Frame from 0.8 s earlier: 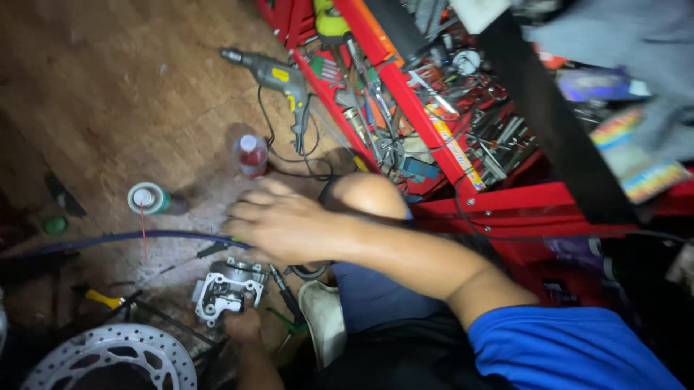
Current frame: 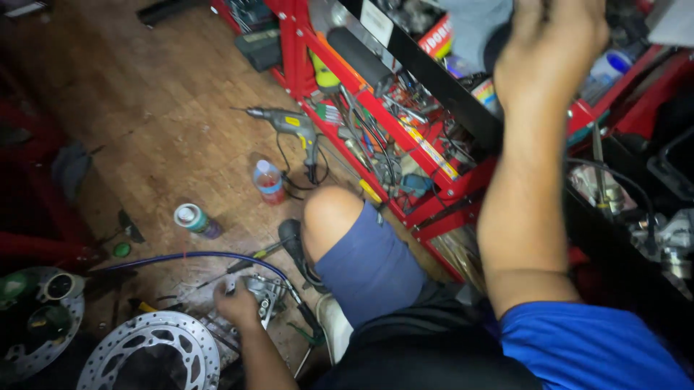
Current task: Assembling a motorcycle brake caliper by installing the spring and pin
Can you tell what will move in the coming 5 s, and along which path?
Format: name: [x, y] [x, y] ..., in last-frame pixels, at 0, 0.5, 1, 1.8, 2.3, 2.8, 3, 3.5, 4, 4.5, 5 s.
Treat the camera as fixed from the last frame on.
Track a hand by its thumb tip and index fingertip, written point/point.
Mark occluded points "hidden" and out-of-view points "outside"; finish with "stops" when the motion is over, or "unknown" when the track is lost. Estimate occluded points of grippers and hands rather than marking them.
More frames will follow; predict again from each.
gray cloth rag: [477, 32] [217, 286] [226, 329] [218, 329] [184, 316] [227, 339] [268, 321] [280, 301] [321, 294] [286, 304] [276, 288]
metal T-handle socket wrench: hidden hidden hidden [425, 112] [396, 125] [331, 296] [299, 299] [306, 263] [303, 281] [286, 296] [268, 344]
left hand: [237, 276]/[222, 281] [242, 277]/[247, 264] [207, 340]/[206, 327] [188, 338]/[195, 338] [182, 336]/[178, 331] [214, 334]/[182, 341] [271, 311]/[254, 299] [278, 323]/[269, 322] [305, 288]/[304, 286] [276, 308]/[279, 299] [245, 290]/[248, 287]
right hand: outside [270, 339]/[244, 285] [402, 99]/[399, 92] [440, 114]/[447, 113] [387, 127]/[396, 118] [313, 296]/[306, 297] [283, 318]/[280, 307] [293, 274]/[295, 268] [314, 288]/[307, 277] [299, 294]/[298, 292] [255, 270]/[266, 267]

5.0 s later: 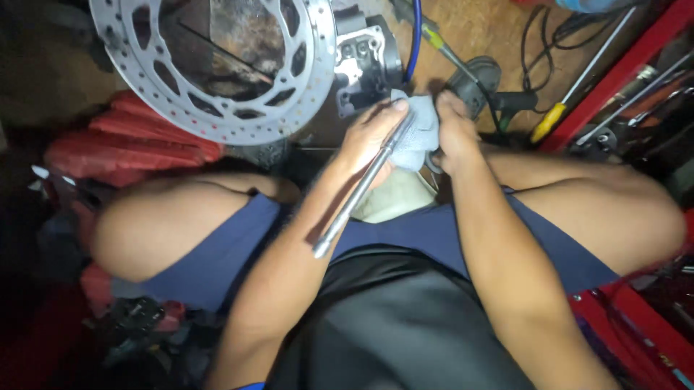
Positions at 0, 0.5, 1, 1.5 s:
gray cloth rag: [418, 130] [469, 196] [406, 156] [387, 161]
metal T-handle socket wrench: [363, 182] [323, 207] [366, 158] [378, 131]
left hand: [409, 106]/[411, 101] [368, 122]/[361, 127] [348, 98]/[347, 90] [359, 108]/[364, 96]
right hand: [435, 90]/[435, 90] [445, 110]/[431, 107] [417, 151]/[392, 149] [397, 165]/[393, 156]

